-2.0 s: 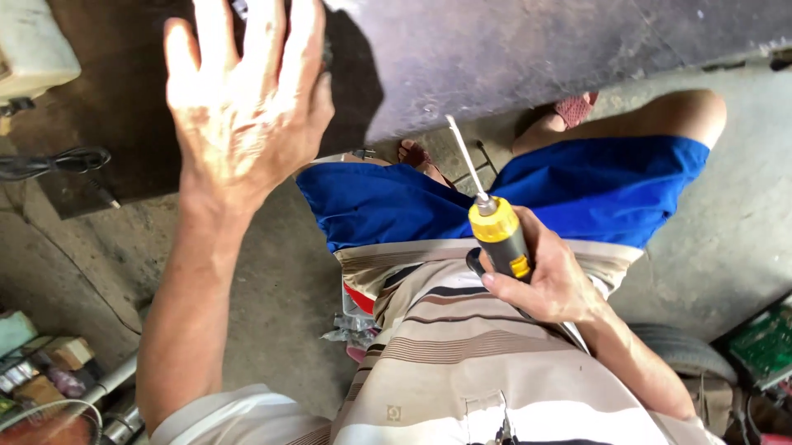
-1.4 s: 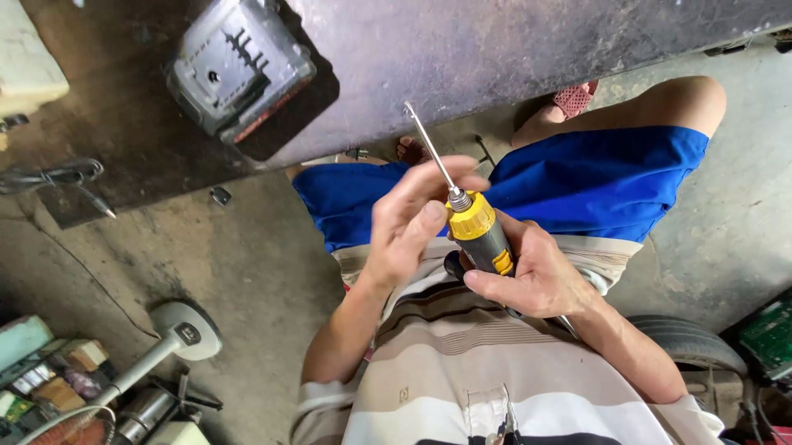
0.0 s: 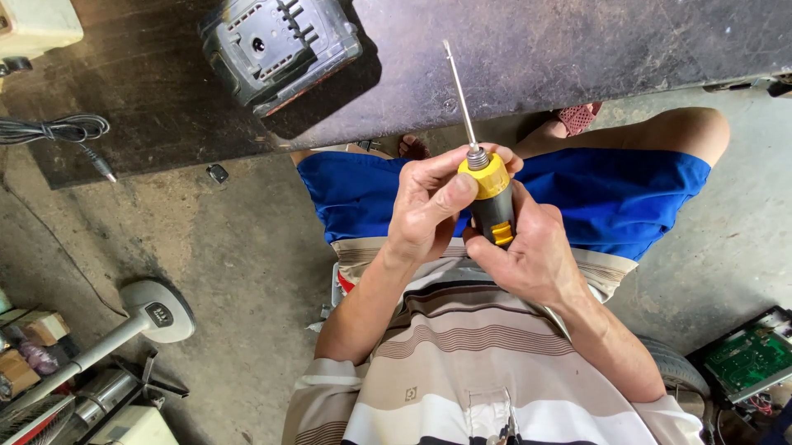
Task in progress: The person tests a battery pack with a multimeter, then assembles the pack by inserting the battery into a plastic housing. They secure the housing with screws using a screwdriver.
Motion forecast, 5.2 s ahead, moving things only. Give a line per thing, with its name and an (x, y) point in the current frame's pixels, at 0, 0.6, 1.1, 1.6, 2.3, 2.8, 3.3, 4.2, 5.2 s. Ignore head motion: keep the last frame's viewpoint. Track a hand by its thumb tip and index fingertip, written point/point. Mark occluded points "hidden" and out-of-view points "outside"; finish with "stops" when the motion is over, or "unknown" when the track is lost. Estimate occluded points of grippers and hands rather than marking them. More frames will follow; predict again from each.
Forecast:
black and grey battery pack: (280, 47) (280, 47) (280, 47) (280, 47) (280, 47) (280, 47) (280, 47) outside outside
yellow and black screwdriver: (490, 198) (495, 196) (491, 202) (490, 199) (488, 203) (489, 203) (556, 188) (509, 170) (467, 162)
left hand: (467, 181)/(503, 146) (488, 184)/(499, 149) (473, 187)/(510, 151) (479, 188)/(504, 150) (471, 192)/(510, 158) (468, 187)/(492, 142) (430, 127)/(351, 16) outside outside
right hand: (474, 234)/(488, 209) (479, 229)/(489, 208) (473, 233)/(488, 210) (471, 230)/(490, 203) (471, 235)/(488, 208) (480, 269)/(477, 215) (583, 276)/(601, 200) (560, 267)/(568, 184) (513, 246)/(538, 177)

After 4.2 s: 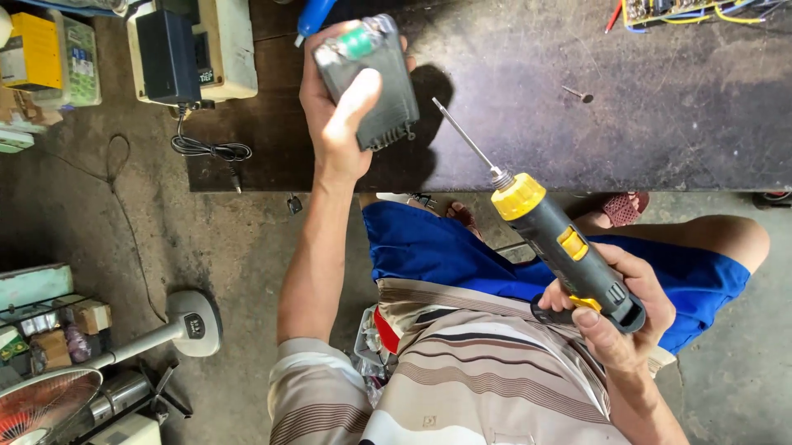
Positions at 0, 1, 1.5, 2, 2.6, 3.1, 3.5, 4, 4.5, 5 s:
black and grey battery pack: (369, 82) (386, 86) (389, 88) (398, 87) (399, 82) (375, 94) (371, 102) (366, 101) (368, 105) (374, 107)
yellow and black screwdriver: (547, 231) (514, 220) (516, 211) (515, 230) (515, 222) (526, 232) (507, 219) (502, 218) (516, 214) (504, 230)
left hand: (373, 81)/(360, 33) (406, 95)/(389, 55) (404, 98)/(392, 57) (417, 98)/(401, 54) (418, 98)/(402, 54) (395, 90)/(382, 59) (392, 93)/(378, 66) (400, 96)/(376, 66) (399, 102)/(378, 75) (404, 104)/(385, 76)
right hand: (583, 314)/(596, 250) (544, 292)/(571, 241) (552, 279)/(570, 227) (542, 299)/(578, 260) (541, 296)/(574, 254) (549, 291)/(594, 258) (529, 284)/(571, 248) (526, 282)/(565, 245) (550, 277)/(574, 229) (530, 289)/(568, 258)

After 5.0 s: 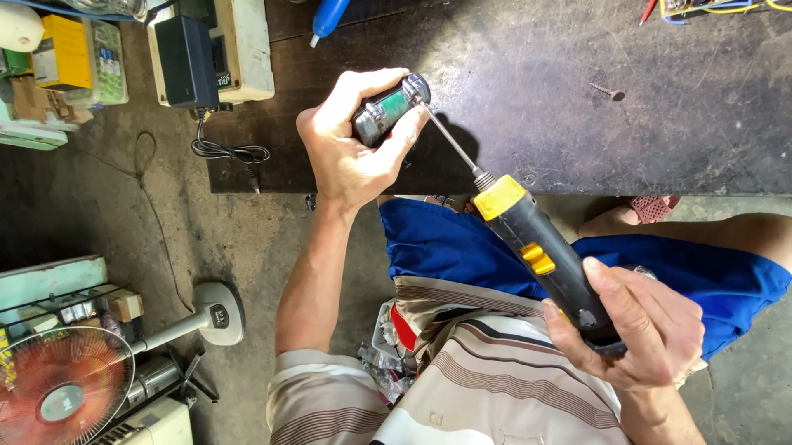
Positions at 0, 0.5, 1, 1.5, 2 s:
black and grey battery pack: (391, 110) (398, 111) (386, 107) (359, 122) (362, 125)
yellow and black screwdriver: (526, 235) (527, 233) (516, 227) (604, 314) (570, 307)
left hand: (422, 107)/(402, 78) (427, 108)/(410, 78) (418, 102)/(398, 75) (385, 123)/(353, 88) (379, 125)/(352, 98)
right hand: (553, 297)/(596, 267) (553, 294)/(594, 264) (529, 297)/(586, 260) (624, 374)/(647, 316) (608, 368)/(599, 305)

